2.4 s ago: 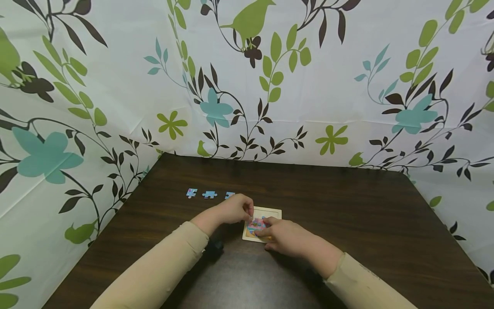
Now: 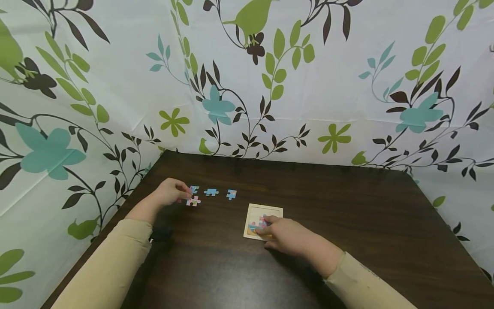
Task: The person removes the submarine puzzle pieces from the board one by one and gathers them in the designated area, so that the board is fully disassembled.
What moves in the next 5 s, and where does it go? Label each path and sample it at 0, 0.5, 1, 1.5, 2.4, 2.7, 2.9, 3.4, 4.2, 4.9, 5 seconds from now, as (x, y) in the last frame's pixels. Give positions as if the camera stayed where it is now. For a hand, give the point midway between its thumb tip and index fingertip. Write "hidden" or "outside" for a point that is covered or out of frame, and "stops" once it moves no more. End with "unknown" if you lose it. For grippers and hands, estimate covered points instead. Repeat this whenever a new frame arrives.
pale pink puzzle piece: (194, 202) (186, 208) stops
left hand: (186, 198) (178, 207) (179, 206) (225, 208) (264, 222) (263, 222) (263, 221) (264, 220) (263, 219) (263, 213) (260, 212)
right hand: (259, 243) (259, 243) (259, 244) (260, 241) (273, 233) (275, 233) (274, 234) (272, 236) (272, 240) stops

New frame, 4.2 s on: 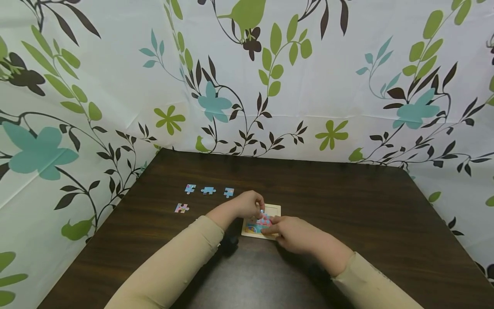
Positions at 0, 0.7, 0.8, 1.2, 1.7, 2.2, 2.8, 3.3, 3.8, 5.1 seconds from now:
bright pink puzzle piece: (262, 218) (261, 214) (257, 213) (236, 212) (207, 207) (202, 209) stops
left hand: (260, 218) (261, 212) (258, 210) (234, 207) (204, 201) (198, 204) (198, 203) (221, 207) (255, 215) (267, 223)

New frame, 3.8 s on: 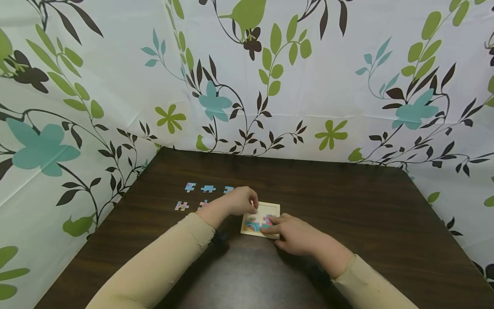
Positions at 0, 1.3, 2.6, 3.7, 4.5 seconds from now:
left hand: (254, 213) (266, 221) (267, 219) (269, 220) (266, 210)
right hand: (267, 240) (273, 243) (276, 250) stops

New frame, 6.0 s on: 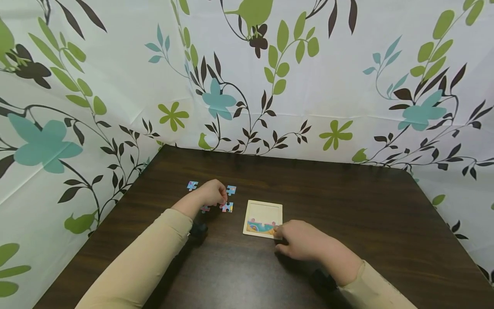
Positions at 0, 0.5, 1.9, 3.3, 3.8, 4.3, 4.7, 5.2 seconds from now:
orange and blue corner puzzle piece with pink tab: (252, 227) (252, 227) (253, 227) (255, 227) (255, 226) (253, 226) (249, 219) (226, 211)
left hand: (221, 204) (223, 203) (250, 227) (252, 229) (251, 228) (251, 225) (251, 216) (224, 206)
right hand: (279, 252) (277, 252) (264, 243) stops

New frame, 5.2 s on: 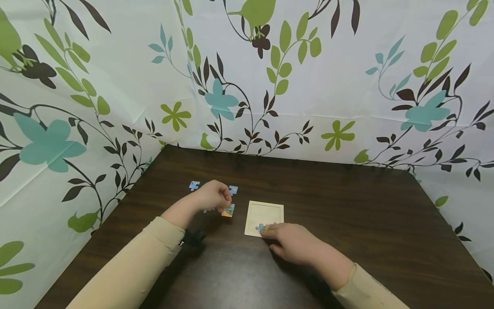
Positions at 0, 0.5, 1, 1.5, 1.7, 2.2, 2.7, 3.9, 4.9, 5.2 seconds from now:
orange and blue corner puzzle piece with pink tab: (228, 211) (189, 217) (174, 225) stops
teal puzzle piece with orange edge: (261, 227) (261, 227) (261, 227) (261, 227) (261, 227) (261, 227) (266, 229) (261, 223) (201, 226) (199, 229)
left hand: (226, 207) (187, 212) (173, 222) (176, 219) (197, 222) (257, 228) (261, 231) (258, 221) (195, 224) (193, 228)

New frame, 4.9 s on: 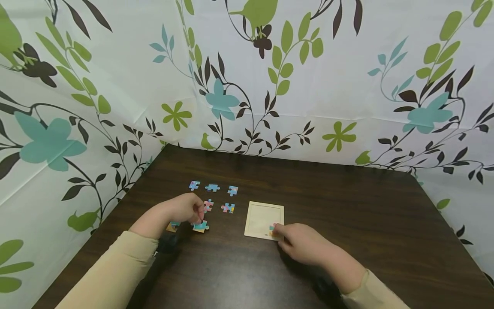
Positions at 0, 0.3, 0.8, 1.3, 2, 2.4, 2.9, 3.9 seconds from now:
orange and teal corner puzzle piece: (272, 229) (272, 229) (272, 229) (272, 229) (275, 231) (277, 232) (277, 232) (220, 236)
left hand: (195, 224) (193, 228) (192, 227) (237, 228) (275, 237) (274, 235) (275, 230) (219, 230)
right hand: (274, 241) (275, 242) (275, 243) (275, 241) (277, 244) (281, 233) stops

